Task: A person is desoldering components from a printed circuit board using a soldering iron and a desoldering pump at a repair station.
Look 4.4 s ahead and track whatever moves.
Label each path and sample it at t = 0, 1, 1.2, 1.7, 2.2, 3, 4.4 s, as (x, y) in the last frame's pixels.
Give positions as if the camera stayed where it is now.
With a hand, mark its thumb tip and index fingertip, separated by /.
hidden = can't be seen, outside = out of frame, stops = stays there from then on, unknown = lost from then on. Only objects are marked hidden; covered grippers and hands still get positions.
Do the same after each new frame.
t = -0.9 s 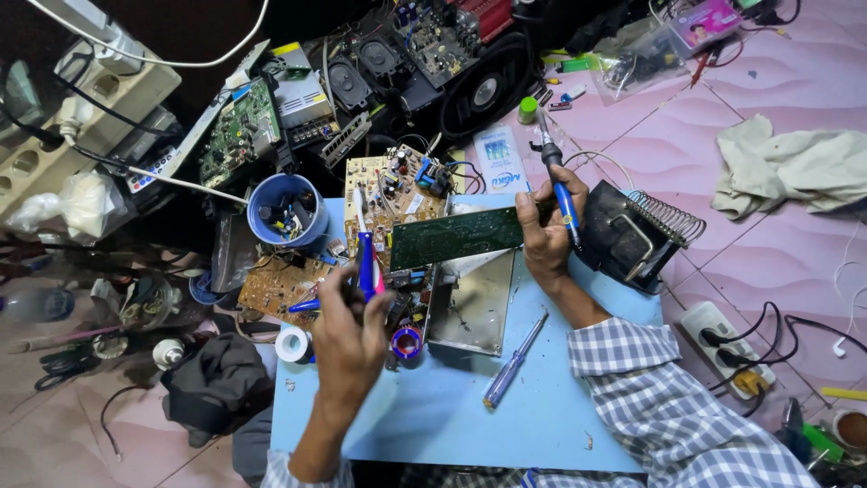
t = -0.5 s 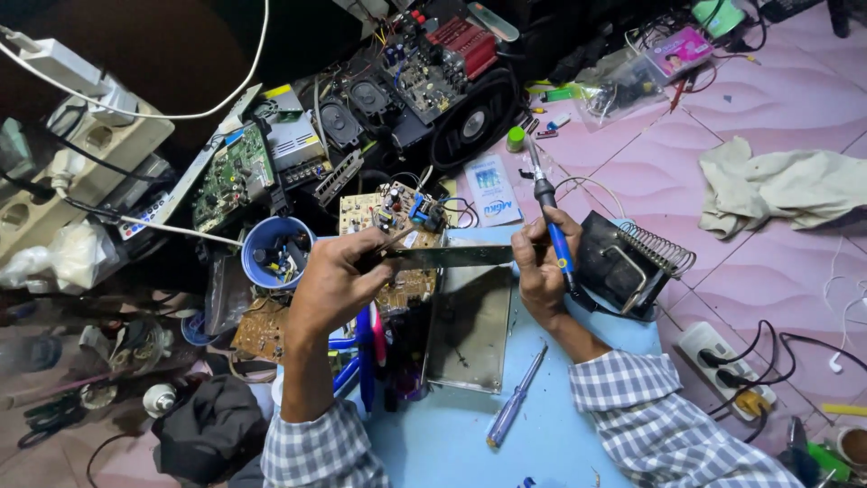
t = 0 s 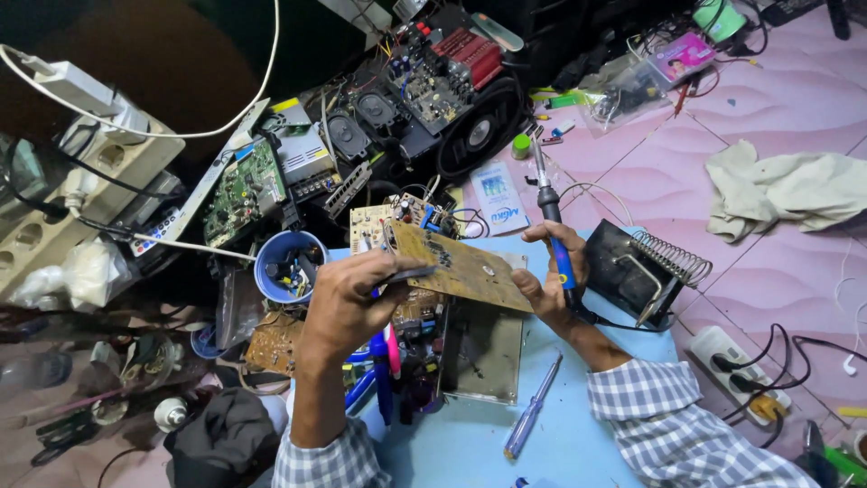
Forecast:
blue-handled soldering iron: (555, 237) (521, 247) (520, 249) (514, 254) (508, 257) stops
metal tweezers: (387, 240) (371, 241) (370, 243) (416, 256) hidden hidden hidden
left hand: (412, 284)/(422, 276) (385, 271)/(400, 251) (384, 280)/(404, 258) (416, 272)/(415, 259) (425, 266)/(420, 257) (419, 267)/(410, 254) (421, 260)/(417, 250)
right hand: (522, 263)/(546, 221) (477, 322)/(513, 239) (480, 323)/(513, 242) (471, 317)/(503, 248) (470, 318)/(498, 252) (471, 314)/(502, 253) (464, 310)/(492, 255)

